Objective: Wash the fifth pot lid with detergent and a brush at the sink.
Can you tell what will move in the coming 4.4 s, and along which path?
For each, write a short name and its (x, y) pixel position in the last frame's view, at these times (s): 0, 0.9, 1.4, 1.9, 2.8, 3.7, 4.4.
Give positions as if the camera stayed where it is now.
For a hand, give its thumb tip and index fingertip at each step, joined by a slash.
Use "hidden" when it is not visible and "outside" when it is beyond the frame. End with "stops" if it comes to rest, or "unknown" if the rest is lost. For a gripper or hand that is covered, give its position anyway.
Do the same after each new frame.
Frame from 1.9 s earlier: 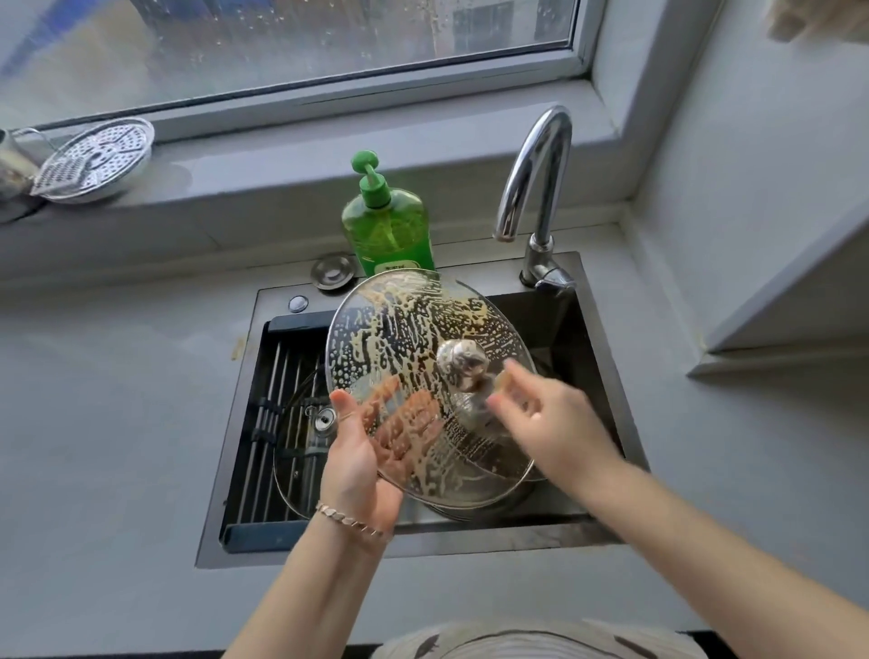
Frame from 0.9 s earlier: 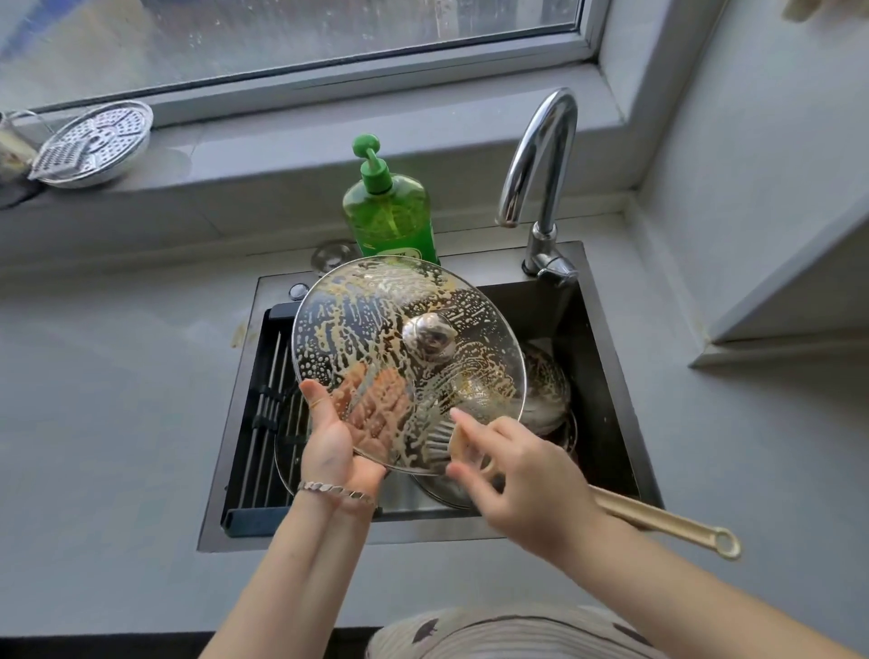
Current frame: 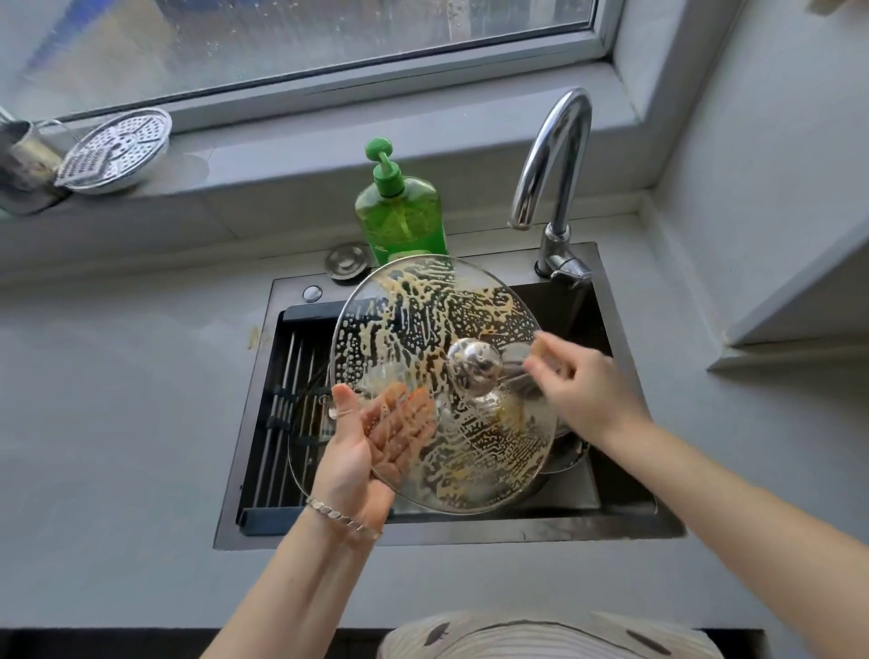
glass pot lid with thin steel rim and round knob: (443, 385) (548, 333) (529, 365) (534, 439) (504, 421) (528, 436) (529, 437)
long-handled beige dish brush: (530, 367) (653, 377) (666, 352) (663, 365) (537, 362) (522, 328) (494, 323)
left hand: (338, 381)/(408, 384) (545, 341)/(530, 384) (588, 463)/(578, 379) (428, 456)/(450, 381) (447, 482)/(432, 354) (460, 487)/(460, 361) (456, 483)/(462, 358)
right hand: (525, 354)/(526, 326) (610, 278)/(599, 324) (597, 356)/(612, 346) (615, 356)/(600, 371) (540, 374)/(521, 355) (530, 345)/(511, 314) (510, 348)/(490, 312)

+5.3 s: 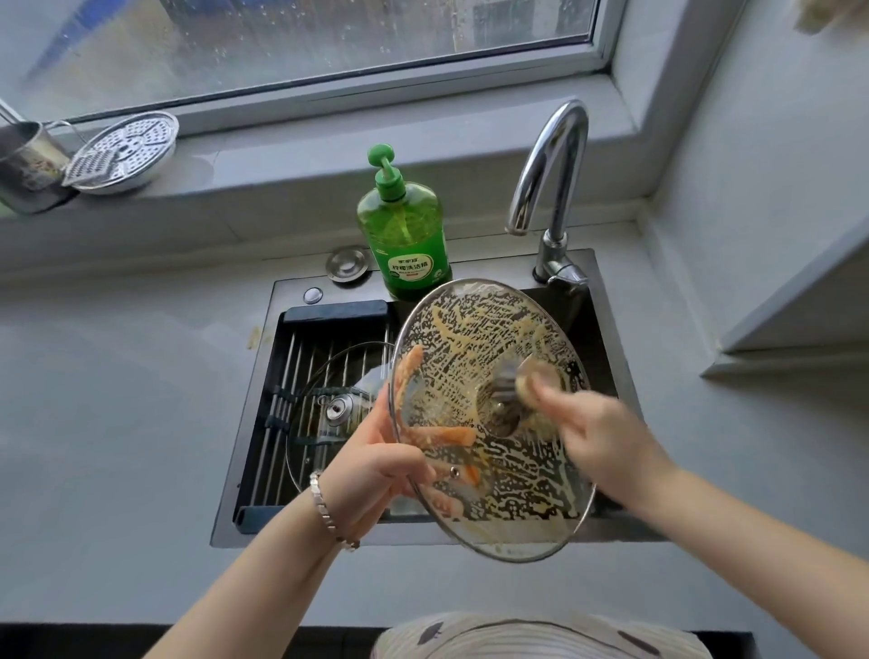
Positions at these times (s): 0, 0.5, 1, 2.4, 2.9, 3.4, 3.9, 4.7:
glass pot lid with thin steel rim and round knob: (492, 420) (474, 402) (460, 405) (504, 445) (510, 458) (459, 437) (552, 344) (515, 381)
long-handled beige dish brush: (530, 383) (571, 385) (544, 415) (482, 395) (451, 379) (547, 333) (638, 354) (631, 371)
left hand: (430, 483)/(435, 357) (426, 475)/(424, 354) (418, 476)/(407, 363) (446, 502)/(440, 384) (441, 511)/(447, 401) (422, 422)/(427, 359) (499, 316)/(533, 287) (498, 422)/(517, 393)
right hand: (548, 406)/(527, 366) (575, 398)/(561, 371) (552, 429)/(532, 398) (495, 419)/(461, 385) (468, 396)/(445, 359) (554, 346)/(544, 322) (647, 369)/(636, 346) (637, 384)/(630, 361)

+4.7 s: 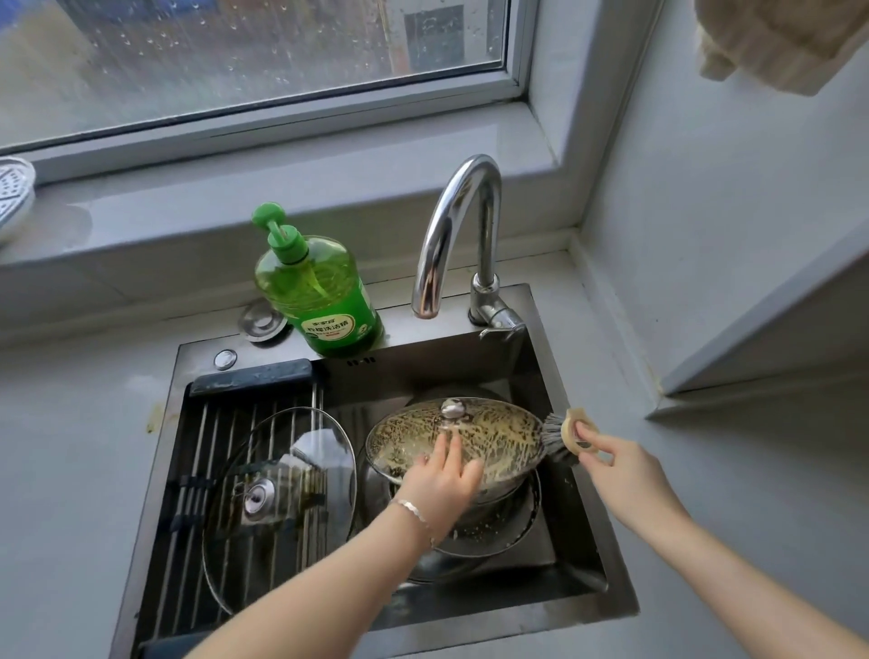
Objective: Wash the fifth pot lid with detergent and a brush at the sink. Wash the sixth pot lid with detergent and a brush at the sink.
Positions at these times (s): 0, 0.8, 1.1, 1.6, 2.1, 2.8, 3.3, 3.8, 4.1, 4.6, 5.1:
glass pot lid with dark metal rim: (278, 510) (278, 510) (278, 510) (278, 510) (278, 510) (278, 510) (278, 510) (278, 510) (271, 505) (268, 492) (356, 484)
long-handled beige dish brush: (573, 432) (502, 438) (435, 444) (348, 322) (326, 313) (370, 384) (395, 471) (381, 461) (363, 450) (400, 456) (525, 446)
left hand: (439, 499)/(458, 461) (420, 486)/(431, 473) (285, 493)/(295, 479) (251, 204)/(256, 177) (301, 196)/(312, 233) (246, 372)/(224, 353) (222, 531)/(236, 563) (203, 542)/(240, 563) (207, 538)/(241, 559) (182, 490)/(200, 522) (219, 467)/(299, 471)
right hand: (580, 449)/(571, 419) (509, 454)/(502, 423) (447, 466)/(432, 431) (341, 331)/(329, 325) (317, 305)/(302, 312) (376, 395)/(357, 399) (402, 486)/(386, 490) (369, 475)/(368, 501) (336, 471)/(346, 467) (352, 485)/(386, 483) (495, 482)/(513, 482)

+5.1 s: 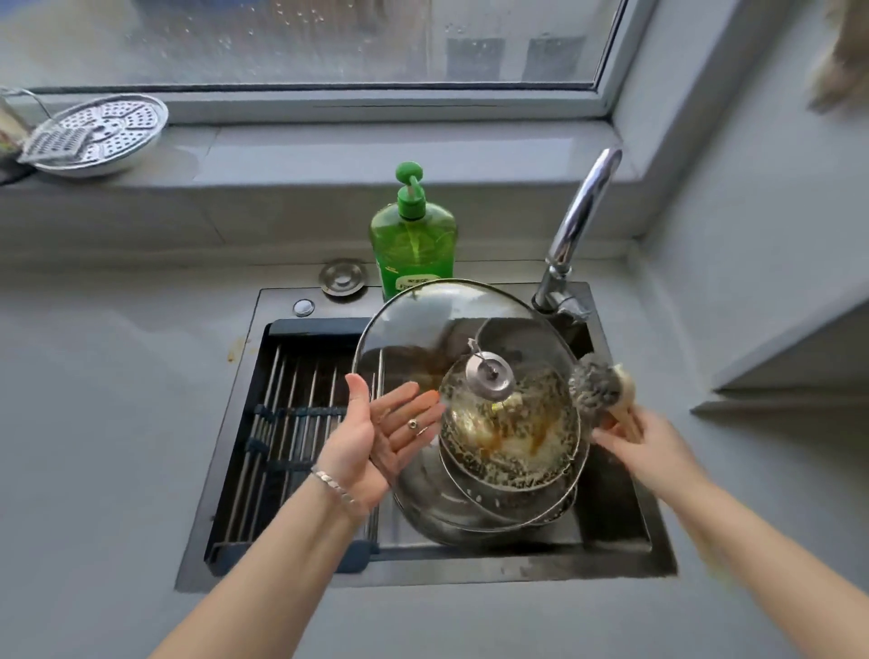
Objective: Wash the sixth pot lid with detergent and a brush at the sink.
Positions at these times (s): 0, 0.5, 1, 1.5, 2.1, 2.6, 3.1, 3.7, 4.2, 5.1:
glass pot lid with dark metal rim: (471, 405) (497, 427) (514, 429) (511, 435) (514, 449) (511, 443) (511, 452) (496, 448) (487, 419) (536, 403)
long-handled beige dish brush: (614, 398) (544, 398) (541, 380) (551, 362) (532, 348) (515, 357) (565, 343) (545, 386) (581, 399) (586, 371)
left hand: (354, 372)/(420, 388) (439, 373)/(482, 400) (462, 372)/(503, 401) (469, 378)/(502, 408) (508, 434)/(513, 421) (509, 430)/(523, 419) (488, 434)/(495, 416) (472, 428)/(478, 413) (463, 410)/(466, 400) (496, 394)/(499, 352)
right hand: (583, 427)/(598, 429) (537, 416)/(524, 360) (533, 393)/(530, 342) (537, 368)/(536, 327) (526, 355)/(526, 301) (505, 386)/(503, 322) (557, 353)/(557, 311) (535, 409)/(538, 354) (537, 381)/(537, 407) (565, 403)/(579, 418)

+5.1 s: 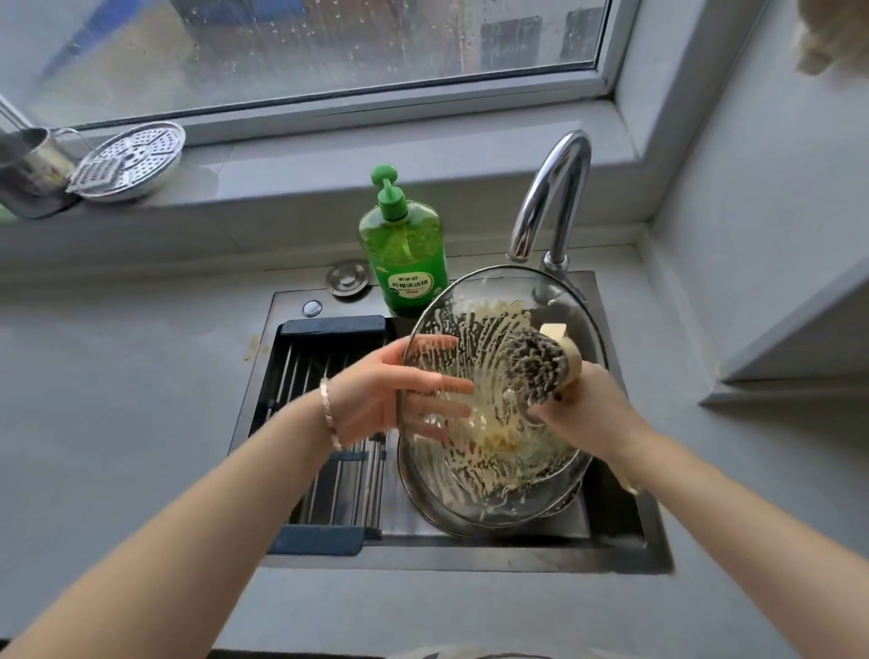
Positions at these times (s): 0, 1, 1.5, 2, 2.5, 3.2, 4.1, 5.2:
glass pot lid with dark metal rim: (502, 397) (472, 441) (469, 444) (465, 444) (471, 440) (459, 430) (481, 406) (459, 422)
long-handled beige dish brush: (550, 364) (485, 383) (506, 325) (467, 348) (527, 321) (512, 369) (559, 361) (552, 363)
left hand: (448, 389)/(463, 348) (414, 488)/(462, 385) (411, 486)/(463, 381) (406, 492)/(460, 396) (404, 489)/(464, 381) (391, 480)/(427, 366) (457, 510)/(466, 421) (406, 369)/(432, 396)
right hand: (531, 396)/(539, 412) (480, 389)/(481, 342) (490, 324)/(489, 297) (457, 355)/(450, 314) (513, 318)/(509, 305) (499, 375)/(506, 338) (517, 353)/(511, 376) (550, 358)/(571, 338)

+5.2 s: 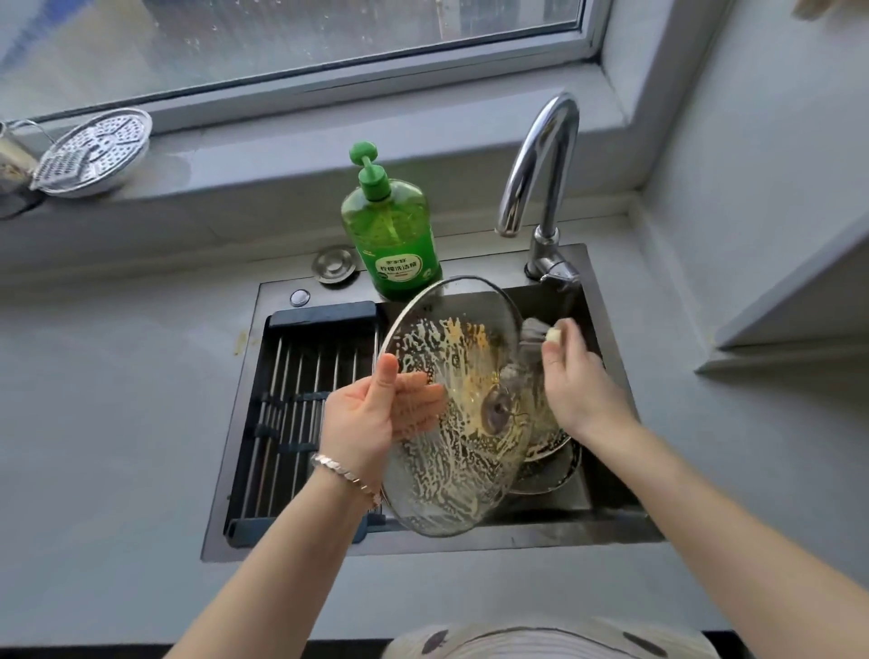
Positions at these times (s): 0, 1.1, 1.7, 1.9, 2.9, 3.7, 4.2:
glass pot lid with dark metal rim: (455, 405) (442, 415) (446, 406) (445, 402) (430, 384) (504, 362) (501, 398)
long-handled beige dish brush: (547, 340) (435, 313) (512, 310) (533, 331) (530, 329) (593, 384) (621, 360)
left hand: (397, 355)/(425, 380) (421, 374)/(425, 379) (400, 356)/(411, 370) (402, 356)/(409, 370) (382, 372)/(394, 369) (496, 388)/(488, 410) (537, 493)/(554, 460)
right hand: (545, 335)/(565, 313) (428, 329)/(421, 314) (499, 310)/(490, 300) (519, 322)/(517, 308) (526, 318)/(521, 312) (549, 294)/(546, 326) (578, 403)/(557, 361)

